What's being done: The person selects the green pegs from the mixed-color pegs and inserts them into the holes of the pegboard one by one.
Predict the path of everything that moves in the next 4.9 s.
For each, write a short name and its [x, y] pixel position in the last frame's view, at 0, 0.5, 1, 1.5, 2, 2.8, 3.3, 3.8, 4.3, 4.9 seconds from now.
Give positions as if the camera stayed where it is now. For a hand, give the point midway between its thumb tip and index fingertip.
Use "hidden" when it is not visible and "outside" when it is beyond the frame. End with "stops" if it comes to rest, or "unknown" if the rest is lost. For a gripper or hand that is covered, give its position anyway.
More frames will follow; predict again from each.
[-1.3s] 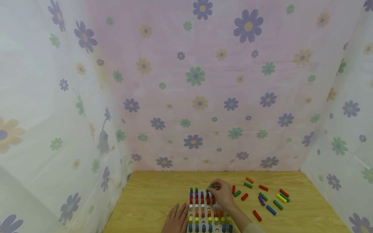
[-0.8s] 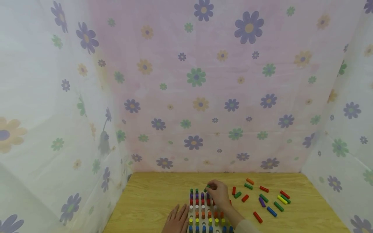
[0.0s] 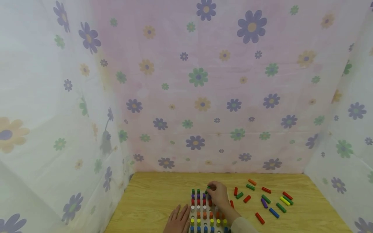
right hand: [203, 188] [201, 188] [200, 189] [200, 189] [200, 189] [199, 190] [203, 191] [217, 193] [234, 194] [239, 193]

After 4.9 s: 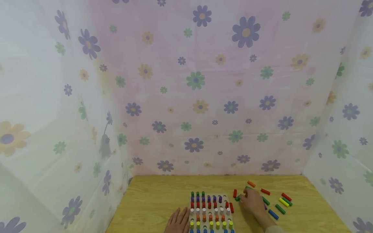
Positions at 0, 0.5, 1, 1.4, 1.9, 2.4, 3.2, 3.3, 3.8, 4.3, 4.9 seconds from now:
green peg: [238, 198] [238, 198] [238, 197] [238, 197] [237, 193] [235, 193] [227, 193] [226, 193] [218, 195] [212, 194] [211, 191]
right hand: [238, 195] [235, 198] [236, 201] [236, 201] [233, 196] [231, 195] [223, 193] [221, 193] [214, 192] [209, 192] [206, 190]

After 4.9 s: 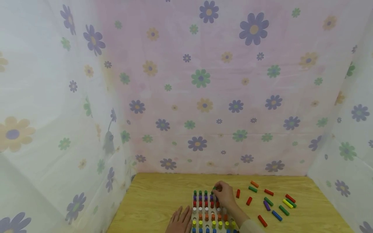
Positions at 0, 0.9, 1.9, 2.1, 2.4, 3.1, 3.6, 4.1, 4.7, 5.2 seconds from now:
right hand: [209, 189] [208, 192] [206, 192] [207, 190] [211, 189] [235, 199] [258, 200] [281, 205] [281, 211] [279, 211]

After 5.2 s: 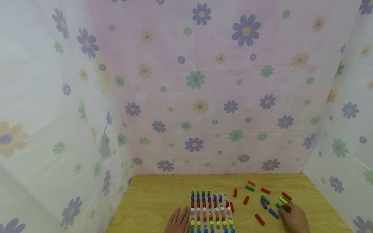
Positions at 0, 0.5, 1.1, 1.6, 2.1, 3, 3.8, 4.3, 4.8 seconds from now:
green peg: [280, 206] [279, 207] [276, 201] [260, 197] [249, 197] [231, 194] [223, 192] [219, 191] [216, 191]
right hand: [276, 209] [276, 210] [272, 203] [256, 198] [243, 198] [226, 195] [219, 190] [215, 189] [212, 190]

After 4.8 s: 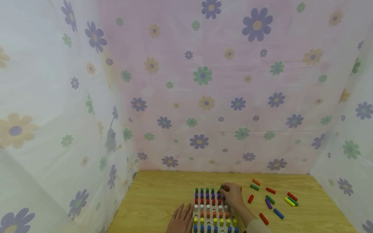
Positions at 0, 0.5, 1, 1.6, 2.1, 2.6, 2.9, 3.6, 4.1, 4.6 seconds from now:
right hand: [216, 188] [215, 189] [215, 189] [214, 189] [223, 191] [244, 196] [260, 196] [267, 199] stops

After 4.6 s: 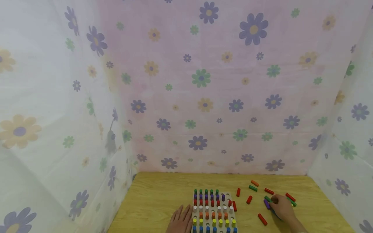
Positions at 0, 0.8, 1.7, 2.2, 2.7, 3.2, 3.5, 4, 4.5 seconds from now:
green peg: [268, 199] [269, 199] [263, 190] [249, 191] [239, 191] [230, 191] [227, 191] [224, 192] [224, 193]
right hand: [266, 202] [266, 201] [260, 191] [244, 191] [234, 191] [226, 190] [224, 190] [221, 190] [221, 191]

